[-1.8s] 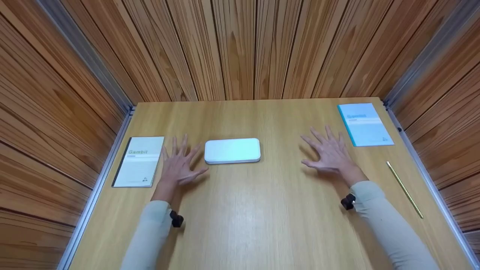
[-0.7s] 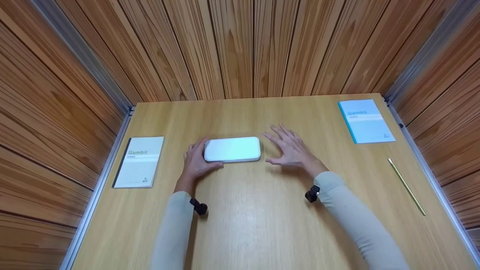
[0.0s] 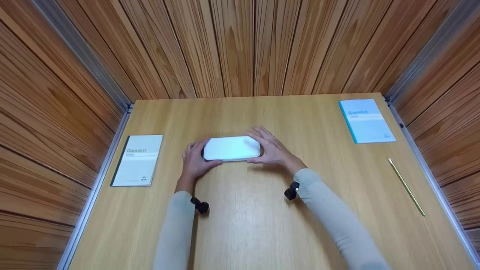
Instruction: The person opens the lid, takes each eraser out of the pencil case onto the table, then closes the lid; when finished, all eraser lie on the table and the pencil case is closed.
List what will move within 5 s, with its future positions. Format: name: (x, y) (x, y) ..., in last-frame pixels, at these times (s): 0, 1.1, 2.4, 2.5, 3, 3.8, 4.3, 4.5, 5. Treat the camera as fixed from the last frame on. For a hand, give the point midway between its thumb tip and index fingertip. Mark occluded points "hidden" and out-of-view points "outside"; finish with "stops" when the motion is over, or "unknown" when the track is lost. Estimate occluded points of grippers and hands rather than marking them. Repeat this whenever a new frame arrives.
right hand: (250, 148) (248, 153) (248, 156) (248, 156) (248, 156) (249, 152) (250, 145) (250, 143) (250, 137)

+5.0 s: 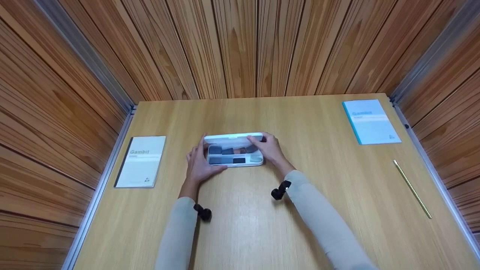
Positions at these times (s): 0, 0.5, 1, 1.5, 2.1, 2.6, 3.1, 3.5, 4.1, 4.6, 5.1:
right hand: (253, 138) (253, 132) (259, 134) (270, 139) (261, 145) (256, 149) (257, 149) (254, 151) (252, 151) (254, 151) (258, 148)

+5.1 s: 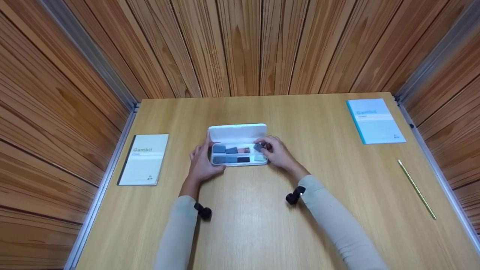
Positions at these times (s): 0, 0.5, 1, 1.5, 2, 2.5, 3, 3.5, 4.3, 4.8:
small gray eraser: (258, 147) (263, 143) (285, 137) (309, 134) (319, 137) stops
right hand: (261, 147) (266, 143) (289, 136) (314, 133) (324, 135) (324, 136) (323, 136) (306, 143) (270, 150) (254, 148)

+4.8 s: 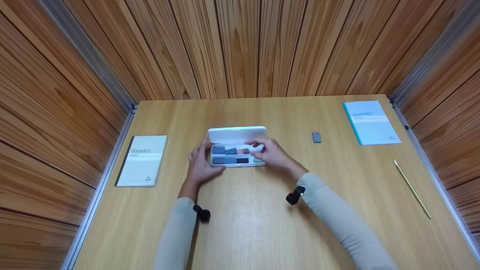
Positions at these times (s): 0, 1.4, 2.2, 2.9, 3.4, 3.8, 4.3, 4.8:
pink eraser with brown sleeve: (243, 151) (242, 151) (243, 151) (244, 147) (244, 146) (251, 145) (267, 141) (290, 138)
right hand: (252, 149) (242, 153) (243, 155) (247, 149) (247, 146) (254, 145) (271, 142) (295, 138)

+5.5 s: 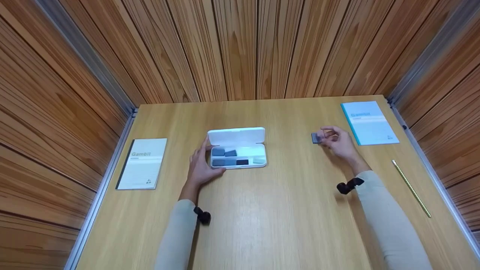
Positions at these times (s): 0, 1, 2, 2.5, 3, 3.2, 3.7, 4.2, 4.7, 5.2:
right hand: (325, 135) (333, 136) (333, 134) (324, 138) (303, 142) (294, 143) (271, 147) (252, 150) (238, 149) (232, 153)

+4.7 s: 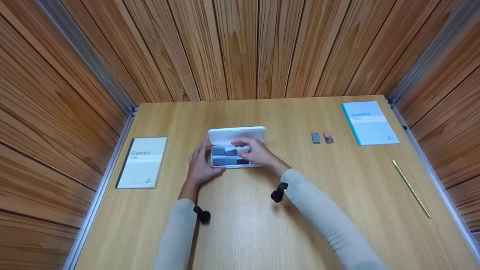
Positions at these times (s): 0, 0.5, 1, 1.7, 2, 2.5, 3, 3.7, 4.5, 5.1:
dark blue-gray eraser: (231, 152) (231, 152) (231, 153) (232, 152) (232, 152) (234, 150) (233, 148) (237, 148) (259, 146) (280, 138)
right hand: (238, 149) (232, 152) (232, 153) (230, 155) (230, 154) (235, 151) (236, 148) (241, 148) (263, 147) (285, 138)

